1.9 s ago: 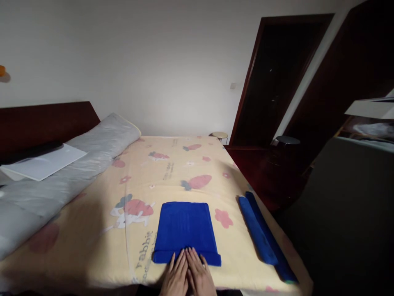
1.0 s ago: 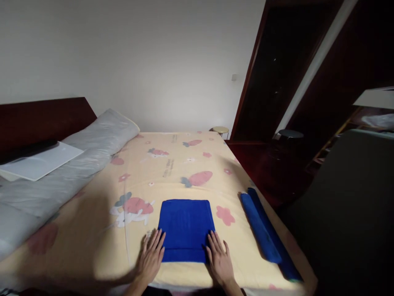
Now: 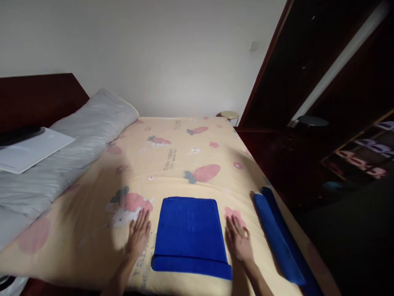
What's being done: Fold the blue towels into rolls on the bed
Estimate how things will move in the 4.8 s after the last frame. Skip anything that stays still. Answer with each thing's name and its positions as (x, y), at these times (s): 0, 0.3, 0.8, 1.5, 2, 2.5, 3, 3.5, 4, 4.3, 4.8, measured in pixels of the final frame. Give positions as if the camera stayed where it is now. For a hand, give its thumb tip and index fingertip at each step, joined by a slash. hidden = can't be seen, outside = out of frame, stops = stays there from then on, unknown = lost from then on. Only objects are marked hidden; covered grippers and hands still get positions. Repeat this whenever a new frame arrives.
left hand: (150, 223)/(150, 210) (157, 269)/(169, 255) (154, 271)/(170, 261) (157, 265)/(166, 255) (169, 260)/(175, 250) (168, 261)/(174, 249) (179, 259)/(186, 244) (186, 254)/(191, 240) (182, 245)/(188, 231) (170, 230)/(172, 217) (175, 224)/(177, 212)
right hand: (227, 229)/(227, 217) (231, 261)/(225, 242) (224, 274)/(216, 260) (225, 264)/(219, 253) (212, 265)/(206, 251) (209, 264)/(205, 250) (199, 258)/(194, 244) (193, 253)/(189, 238) (193, 248)/(187, 234) (207, 229)/(207, 217) (198, 225)/(199, 212)

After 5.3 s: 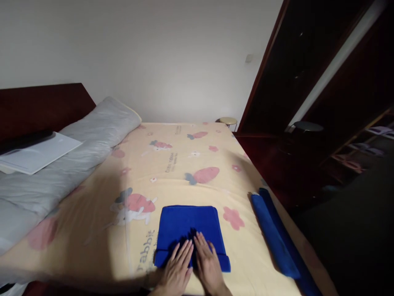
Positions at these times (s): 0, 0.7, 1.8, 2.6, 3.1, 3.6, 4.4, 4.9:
left hand: (185, 264)/(192, 246) (162, 267)/(175, 252) (170, 260)/(177, 246) (183, 259)/(188, 246) (176, 255)/(183, 241) (166, 249)/(171, 234) (180, 241)/(187, 226) (172, 231)/(174, 217)
right hand: (202, 250)/(197, 234) (218, 269)/(210, 252) (213, 262)/(205, 252) (195, 259)/(188, 248) (198, 254)/(193, 241) (212, 247)/(209, 233) (192, 241)/(188, 227) (209, 229)/(208, 218)

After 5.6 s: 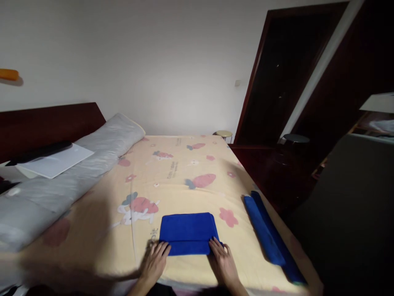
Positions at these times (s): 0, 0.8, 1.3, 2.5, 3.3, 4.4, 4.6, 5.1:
left hand: (160, 255)/(171, 245) (183, 252)/(188, 236) (180, 253)/(185, 239) (174, 242)/(178, 229) (169, 251)/(177, 239) (180, 250)/(187, 231) (178, 247)/(183, 230) (177, 250)/(185, 228)
right hand: (217, 255)/(208, 243) (193, 251)/(190, 236) (198, 249)/(194, 238) (201, 240)/(198, 230) (215, 247)/(211, 234) (192, 250)/(186, 231) (197, 247)/(191, 230) (199, 249)/(194, 228)

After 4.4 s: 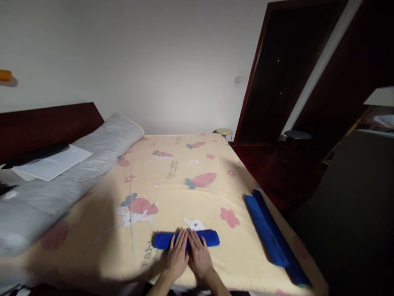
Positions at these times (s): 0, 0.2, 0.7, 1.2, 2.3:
royal blue towel: (187, 239) (187, 240) (187, 240) (186, 239) (236, 206)
left hand: (180, 251)/(187, 232) (178, 248)/(183, 231) (177, 252)/(185, 229) (162, 249)/(171, 231) (194, 272)/(194, 248)
right hand: (192, 251)/(187, 232) (197, 249)/(191, 231) (200, 250)/(194, 229) (216, 249)/(207, 230) (242, 185)/(247, 182)

